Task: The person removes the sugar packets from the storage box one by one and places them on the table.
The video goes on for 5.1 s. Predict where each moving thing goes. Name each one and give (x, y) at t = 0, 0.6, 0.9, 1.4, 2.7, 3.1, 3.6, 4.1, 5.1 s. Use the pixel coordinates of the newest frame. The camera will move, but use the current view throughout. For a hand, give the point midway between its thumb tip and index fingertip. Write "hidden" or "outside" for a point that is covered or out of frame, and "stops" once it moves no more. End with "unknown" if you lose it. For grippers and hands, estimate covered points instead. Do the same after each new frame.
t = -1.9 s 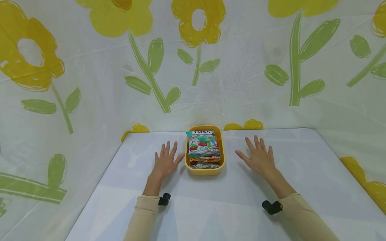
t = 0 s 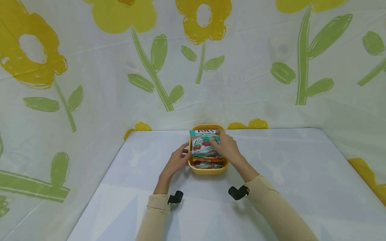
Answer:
teal Fox's mint candy packet: (205, 143) (204, 142) (204, 142) (205, 142) (208, 140) (211, 137) (220, 133) (229, 131) (243, 131)
right hand: (213, 136) (209, 139) (208, 139) (209, 137) (213, 129) (218, 126) (227, 123) (237, 121) (251, 124)

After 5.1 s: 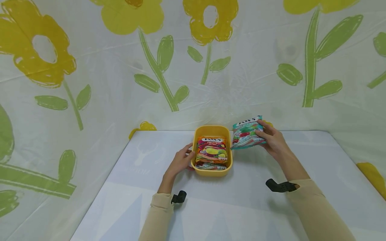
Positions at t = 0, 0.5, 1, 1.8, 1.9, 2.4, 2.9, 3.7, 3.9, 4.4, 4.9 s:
teal Fox's mint candy packet: (248, 133) (248, 137) (245, 140) (244, 143) (244, 144) (243, 145) stops
right hand: (257, 125) (256, 129) (250, 132) (248, 138) (247, 139) (247, 142) (247, 145) (246, 146) (247, 146) (247, 146) (238, 142)

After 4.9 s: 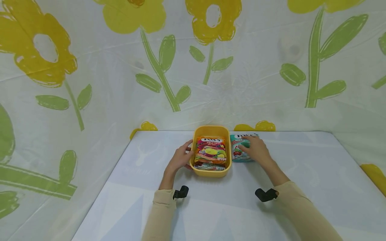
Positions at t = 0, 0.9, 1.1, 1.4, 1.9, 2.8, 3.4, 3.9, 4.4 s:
right hand: (241, 143) (213, 143) (211, 145) (210, 147) (209, 149) (207, 144) (209, 141) (209, 139) (208, 138)

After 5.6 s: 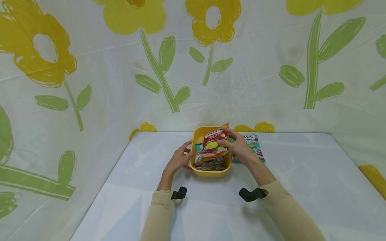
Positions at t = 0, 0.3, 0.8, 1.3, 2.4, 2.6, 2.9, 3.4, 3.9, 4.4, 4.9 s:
orange and red Fox's fruit candy packet: (215, 142) (218, 142) (223, 140) (233, 139) (252, 137) (257, 136) (260, 138) (267, 139) (270, 140) (271, 142) (271, 144)
right hand: (219, 134) (221, 134) (227, 133) (238, 132) (260, 129) (264, 129) (268, 129) (274, 131) (278, 133) stops

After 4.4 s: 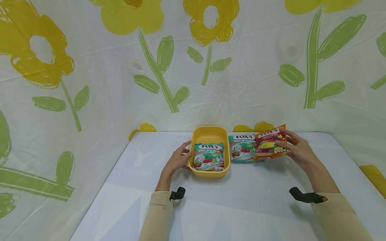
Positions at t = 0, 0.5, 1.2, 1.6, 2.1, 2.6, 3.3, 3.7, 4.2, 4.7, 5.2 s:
orange and red Fox's fruit candy packet: (271, 143) (270, 144) (271, 148) (274, 150) stops
right hand: (278, 134) (277, 134) (275, 141) (278, 143) (277, 145) (276, 146) (277, 147) (276, 150) (269, 154) (252, 151) (242, 151)

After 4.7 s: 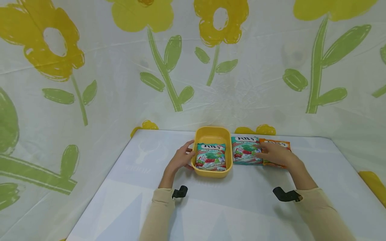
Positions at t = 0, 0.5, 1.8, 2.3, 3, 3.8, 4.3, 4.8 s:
right hand: (254, 152) (245, 152) (231, 150) (225, 148) (211, 153) (208, 155) (210, 156) (209, 153)

